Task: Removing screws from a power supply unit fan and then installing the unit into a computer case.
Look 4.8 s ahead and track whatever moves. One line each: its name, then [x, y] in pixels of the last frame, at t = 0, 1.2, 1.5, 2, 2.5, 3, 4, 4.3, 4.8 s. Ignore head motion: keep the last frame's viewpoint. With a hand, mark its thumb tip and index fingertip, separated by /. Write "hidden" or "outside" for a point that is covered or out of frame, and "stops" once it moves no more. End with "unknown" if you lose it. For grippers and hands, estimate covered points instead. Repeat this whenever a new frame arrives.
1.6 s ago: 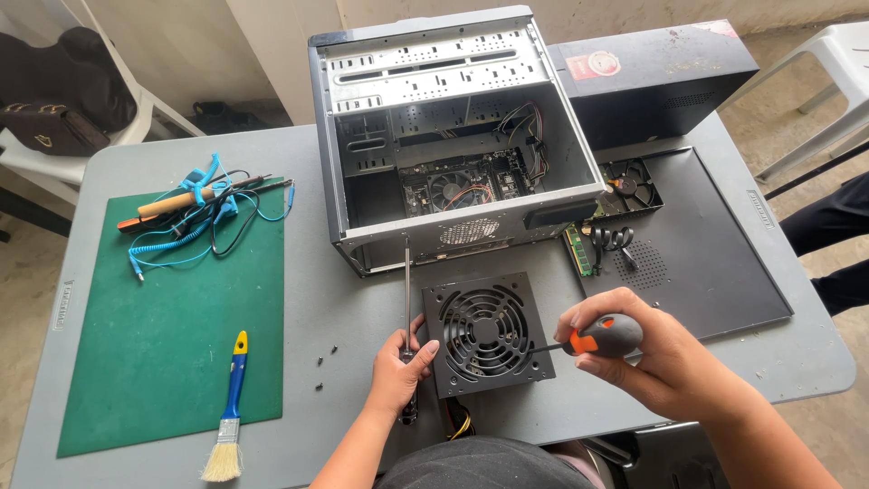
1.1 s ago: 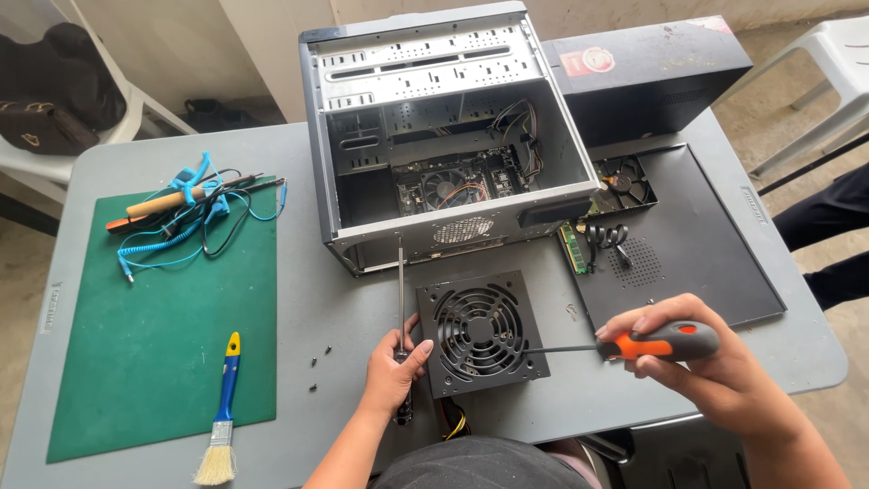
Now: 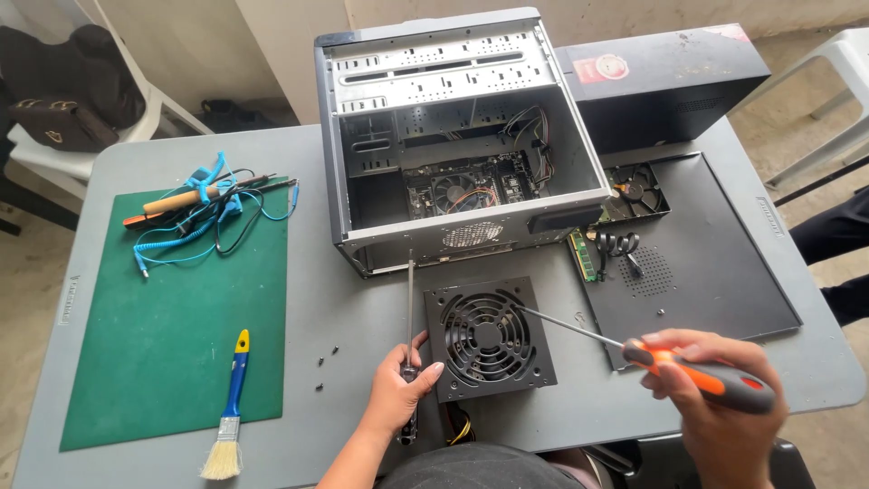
orange and black screwdriver: [644, 355] [540, 280] [576, 280] [595, 349] [574, 343] stops
clear-handled screwdriver: [410, 355] [408, 353] [408, 353] [363, 366] [506, 360] [707, 338] [668, 417] [685, 423] [698, 432]
small black screw: [319, 387] [319, 387] [319, 387] [319, 387] [319, 387] [349, 394] [456, 419] [464, 416] [490, 408]
left hand: [438, 367]/[412, 371] [436, 365]/[412, 369] [434, 365]/[411, 370] [369, 372]/[393, 384] [381, 377]/[385, 353] [320, 383]/[313, 383] [467, 428]/[450, 401] [478, 426]/[460, 395] [499, 421]/[483, 389]
right hand: [665, 360]/[690, 357] [530, 273]/[551, 273] [586, 268]/[598, 267] [606, 395]/[604, 379] [546, 421]/[538, 367] [816, 359]/[785, 325] [759, 428]/[793, 392] [861, 412]/[825, 404] outside/[848, 416]

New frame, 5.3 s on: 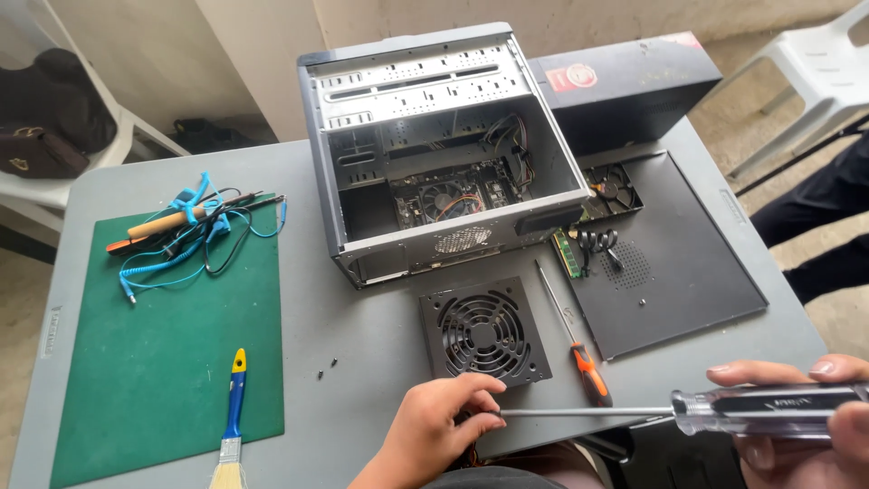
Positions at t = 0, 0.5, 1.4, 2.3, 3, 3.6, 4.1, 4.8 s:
clear-handled screwdriver: [679, 412] [644, 359] [602, 363] [598, 361] [597, 354] [576, 360] [592, 353] [594, 367]
small black screw: [497, 413] [527, 379] [528, 373] [526, 366] [524, 363] [528, 364] [551, 374] [551, 383]
left hand: [502, 421]/[500, 392] [462, 354]/[431, 315] [438, 356]/[431, 319] [437, 355]/[432, 319] [435, 356]/[432, 320] [436, 356]/[432, 321] [434, 360]/[433, 323] [471, 398]/[439, 325]
right hand: [853, 406]/[824, 384] [726, 331]/[736, 327] [646, 387]/[645, 358] [646, 369]/[650, 365] [662, 369]/[643, 338] [647, 373]/[611, 349] [604, 347]/[651, 335] [612, 375]/[639, 353]

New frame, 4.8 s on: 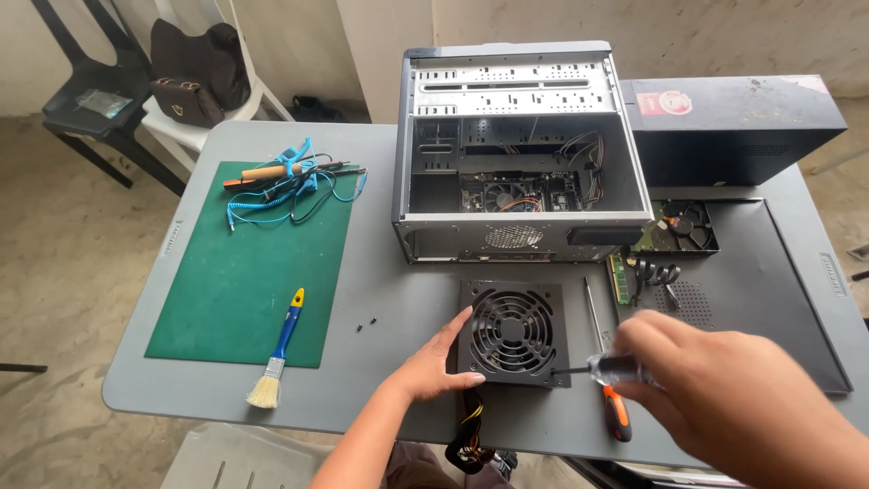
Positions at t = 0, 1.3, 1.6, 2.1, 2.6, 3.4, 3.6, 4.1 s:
clear-handled screwdriver: [600, 369] [607, 366] [591, 363] [609, 359] [630, 387] [491, 376] [461, 368] [480, 374]
small black screw: [553, 371] [536, 362] [538, 359] [538, 358] hidden hidden hidden hidden
right hand: [616, 381]/[649, 367] [643, 385]/[665, 369] [629, 401]/[624, 349] [631, 362]/[650, 345] [718, 380]/[735, 385] [505, 422]/[503, 395] [470, 388]/[488, 412] [484, 396]/[515, 387]

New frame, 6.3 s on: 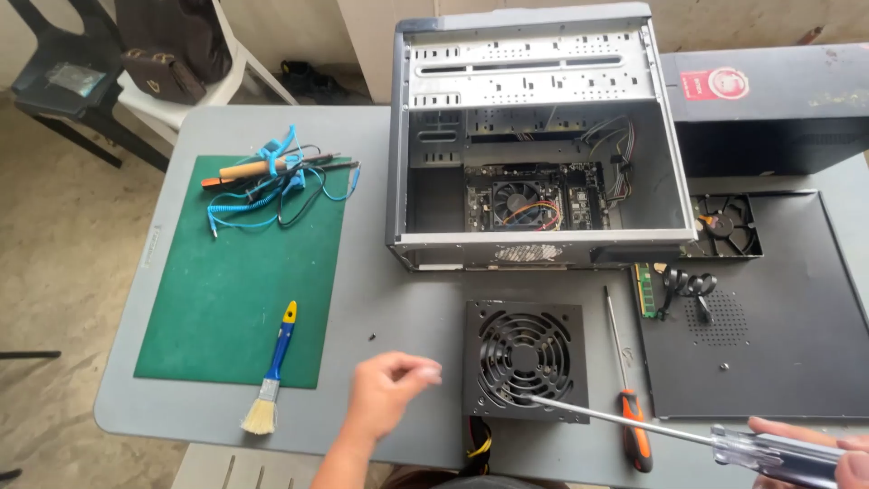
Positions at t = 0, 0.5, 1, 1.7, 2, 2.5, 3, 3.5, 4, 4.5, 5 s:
clear-handled screwdriver: hidden [722, 452] [713, 406] [698, 328] [633, 311] [599, 285] [606, 302] [615, 298] [618, 307] [613, 311] [615, 318]
small black screw: hidden [531, 430] [536, 435] [565, 340] [544, 351] [532, 343] [536, 341] [532, 345] [530, 345] [538, 353] [546, 354]
left hand: [429, 375]/[430, 370] [529, 437]/[520, 411] [535, 442]/[525, 415] [499, 416]/[472, 349] [480, 427]/[462, 358] [473, 420]/[465, 361] [472, 427]/[467, 363] [472, 427]/[468, 363] [396, 374]/[394, 352] [374, 353]/[377, 353] [368, 347]/[368, 350]

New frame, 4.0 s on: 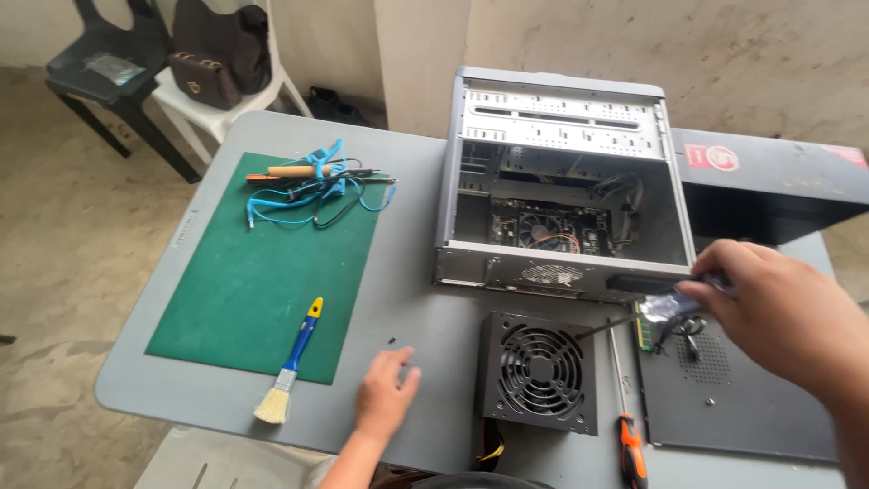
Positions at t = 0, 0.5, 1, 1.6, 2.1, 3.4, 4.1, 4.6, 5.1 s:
clear-handled screwdriver: [652, 312] [696, 315] [708, 331] [708, 401] [631, 403] [585, 315] [474, 315] [459, 299] [466, 281]
small black screw: [391, 340] hidden hidden hidden [462, 419] [510, 325] [483, 332] [491, 329] [495, 326]
left hand: [417, 375]/[416, 354] [394, 355]/[396, 356] [390, 347]/[389, 350] [471, 411]/[455, 396] [479, 425]/[462, 392] [446, 437]/[440, 404] [394, 416]/[405, 415] [395, 415]/[407, 414] [489, 399]/[478, 332]
right hand: [683, 288]/[710, 288] [664, 309]/[679, 274] [660, 305]/[692, 299] [802, 389]/[765, 390] [732, 377]/[694, 381] [650, 273]/[649, 298] [578, 305]/[577, 272] [521, 280]/[560, 269] [533, 286]/[547, 255]

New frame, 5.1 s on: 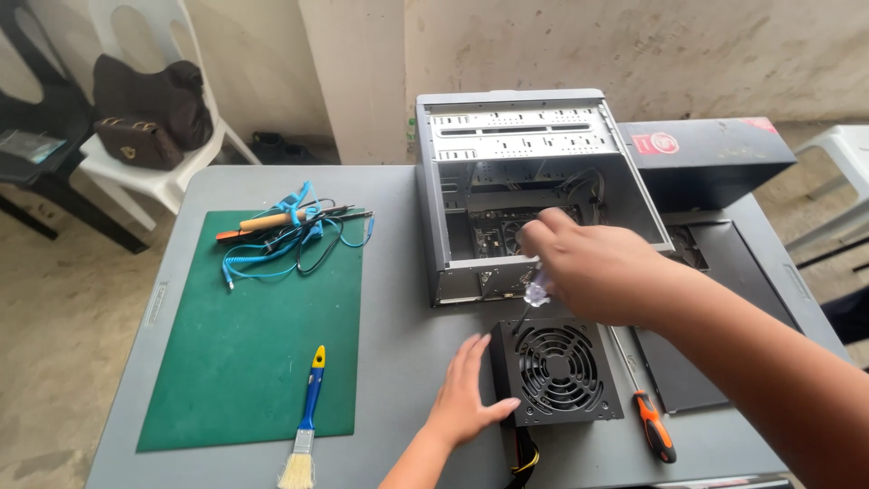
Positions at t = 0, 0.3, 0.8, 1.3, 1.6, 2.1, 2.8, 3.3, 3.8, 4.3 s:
clear-handled screwdriver: [536, 293] [535, 294] [539, 313] [529, 311] [557, 320] [598, 334] [733, 402] [700, 352] stops
black power supply unit with cables: [555, 371] [555, 371] [555, 371] [555, 371] [555, 371] [555, 371] [554, 373] [554, 376] [639, 433] [674, 202]
left hand: [512, 406]/[485, 342] [528, 394]/[509, 316] [524, 380]/[509, 324] [525, 381]/[510, 326] [524, 379]/[508, 325] [521, 376]/[502, 321] [520, 423]/[486, 389] [527, 464]/outside [642, 446]/[620, 475] [402, 186]/[405, 190]
right hand: [541, 287]/[547, 255] [532, 279]/[555, 263] [578, 311]/[563, 295] [560, 304]/[543, 290] [559, 306]/[547, 295] [595, 342]/[649, 341] [742, 453]/[759, 431] [647, 436]/[656, 376] [615, 409]/[595, 357] [639, 195]/[689, 114]

